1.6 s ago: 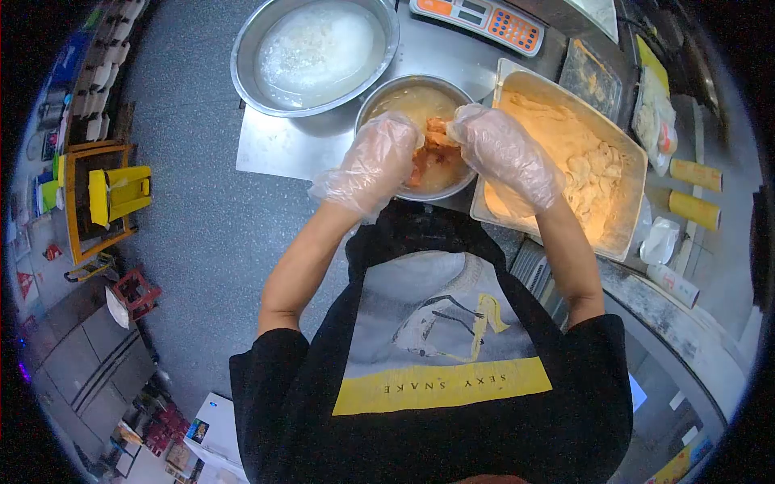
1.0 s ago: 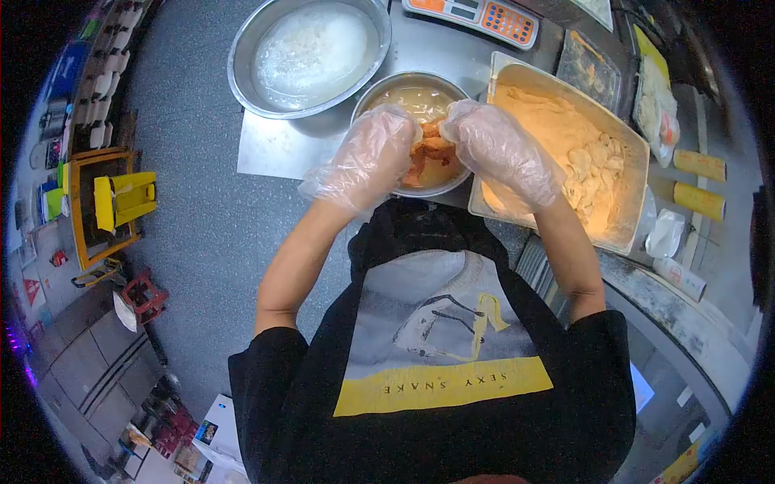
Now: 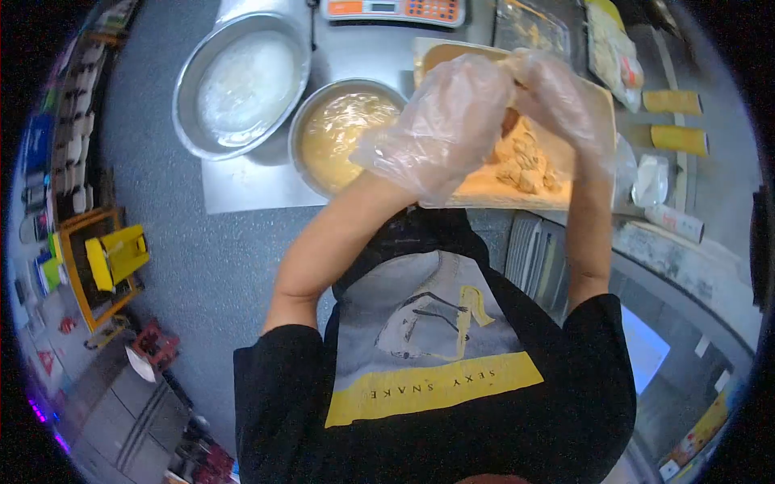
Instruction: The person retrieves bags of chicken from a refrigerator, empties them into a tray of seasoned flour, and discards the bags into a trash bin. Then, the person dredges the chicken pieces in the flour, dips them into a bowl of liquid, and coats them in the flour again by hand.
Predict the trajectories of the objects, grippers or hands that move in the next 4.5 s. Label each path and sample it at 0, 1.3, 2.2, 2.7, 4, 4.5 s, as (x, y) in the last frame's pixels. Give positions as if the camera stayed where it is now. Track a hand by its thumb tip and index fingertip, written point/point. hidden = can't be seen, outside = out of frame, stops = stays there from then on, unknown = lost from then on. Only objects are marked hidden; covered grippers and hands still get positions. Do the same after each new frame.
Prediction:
bunch of wet chicken pieces: (507, 119) (474, 119) stops
handful of chicken pieces: (538, 127) (538, 127) (561, 133) (539, 122) stops
handful of chicken pieces: (524, 143) (524, 143) (637, 122) (637, 125) (623, 129) (618, 130)
left hand: (488, 123)/(498, 101) (533, 150)/(525, 139) (570, 140)/(573, 132) (555, 116)/(554, 105) (552, 126)/(558, 117) (553, 120)/(547, 114)
right hand: (512, 92)/(509, 88) (580, 163)/(581, 155) (602, 126)/(597, 118) (612, 133)/(609, 120) (595, 134)/(590, 132) (590, 137)/(591, 130)

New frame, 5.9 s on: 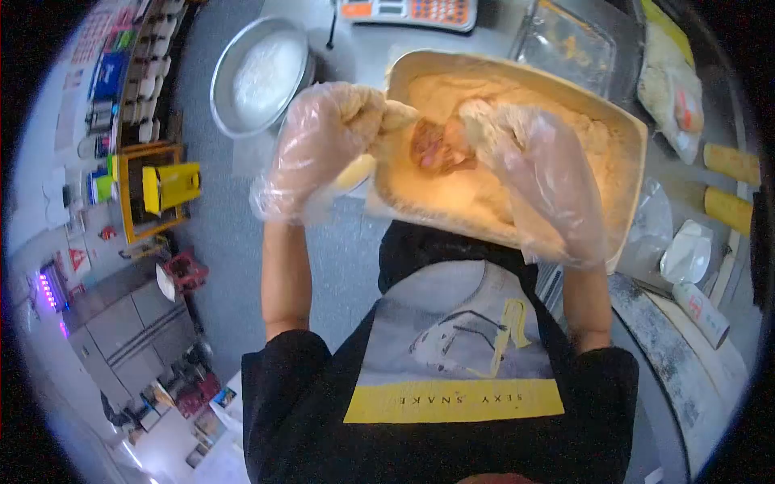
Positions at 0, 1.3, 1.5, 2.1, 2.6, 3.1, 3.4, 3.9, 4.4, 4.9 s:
handful of chicken pieces: (378, 115) (315, 148) (308, 147) (311, 146) (300, 138) (290, 137) (280, 132) (400, 151) hidden hidden
handful of chicken pieces: (482, 123) (381, 130) (383, 131) (387, 125) (359, 125) (352, 125) (351, 118) (440, 151) (437, 98) (437, 98)
left hand: (375, 119)/(374, 104) (321, 147)/(323, 146) (315, 147)/(316, 146) (318, 148)/(319, 147) (296, 144)/(294, 144) (284, 142)/(282, 144) (276, 142)/(276, 137) (403, 168)/(393, 172) (501, 193)/(498, 190) (504, 194)/(494, 188)
right hand: (503, 139)/(502, 120) (347, 129)/(347, 124) (348, 129)/(351, 124) (354, 133)/(355, 123) (316, 129)/(323, 125) (315, 134)/(316, 126) (294, 135)/(306, 127) (418, 165)/(428, 157) (567, 210)/(568, 217) (565, 173)/(562, 174)

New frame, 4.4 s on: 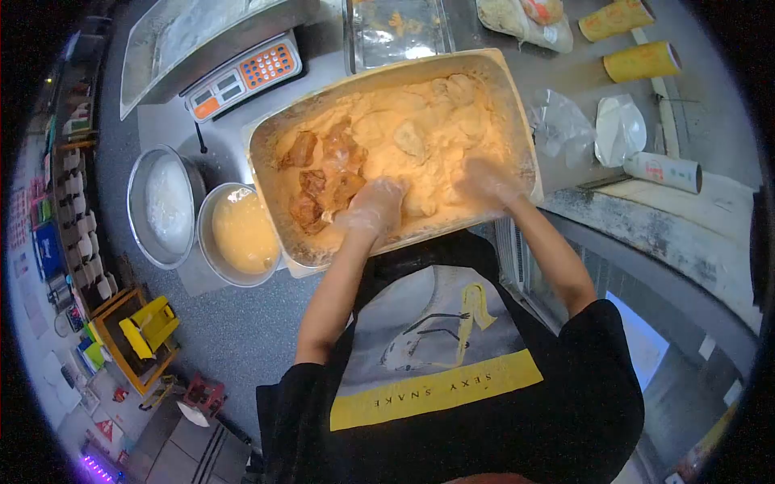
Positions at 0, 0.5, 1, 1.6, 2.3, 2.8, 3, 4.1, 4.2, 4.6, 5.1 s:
clump of floured chicken pieces: (418, 203) (418, 203) (418, 203) (418, 203) (421, 193) (373, 171) (370, 167) (377, 187) (376, 187) (374, 194) (359, 181)
floured chicken piece: (412, 139) (412, 139) (412, 139) (412, 139) (429, 142) (438, 136) (436, 135) (448, 153) (449, 153) (463, 157) (471, 157)
left hand: (396, 196)/(393, 194) (395, 198)/(386, 196) (398, 196)/(389, 198) (387, 199)/(377, 196) (418, 203)/(419, 199) (364, 178)/(358, 165) (369, 151)/(364, 144) (369, 189)/(360, 179) (368, 193)/(358, 180) (366, 204)/(356, 199) (346, 179)/(344, 172)
right hand: (465, 173)/(472, 177) (439, 145)/(439, 146) (446, 123)/(443, 125) (439, 119)/(443, 114) (442, 132)/(447, 125) (453, 128)/(440, 122) (452, 122)/(441, 128) (453, 142)/(444, 143) (459, 135)/(449, 141) (475, 149)/(473, 147) (484, 161)/(485, 147)

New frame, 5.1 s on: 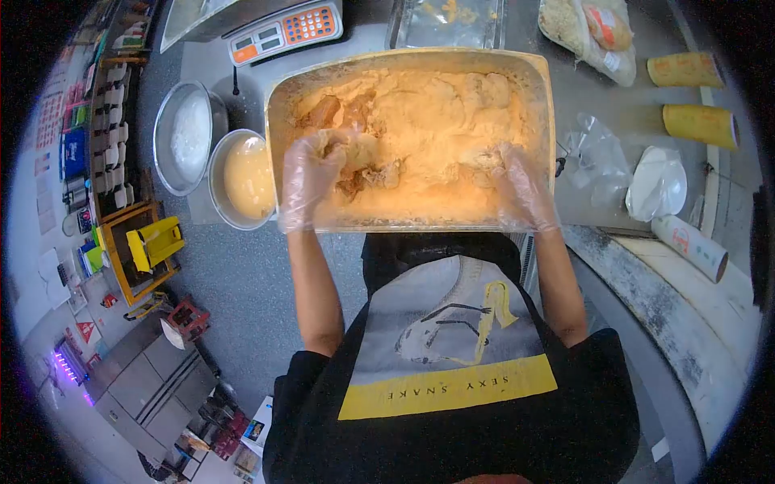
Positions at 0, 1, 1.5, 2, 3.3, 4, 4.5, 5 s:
clump of floured chicken pieces: (360, 157) (326, 201) (337, 188) (350, 187) (388, 148) (387, 150) (355, 144) (362, 146)
floured chicken piece: (484, 162) (393, 161) (433, 155) (431, 160) (478, 162) (480, 154) (482, 154) (430, 139)
left hand: (343, 152)/(344, 145) (326, 198)/(320, 197) (343, 183)/(334, 186) (353, 191)/(349, 193) (367, 153)/(357, 134) (363, 152)/(357, 142) (358, 155)/(357, 139) (356, 155)/(357, 139)
right hand: (497, 170)/(503, 156) (398, 156)/(404, 166) (459, 148)/(463, 140) (437, 153)/(430, 152) (492, 167)/(502, 166) (499, 151)/(492, 145) (494, 151)/(494, 148) (438, 151)/(439, 130)

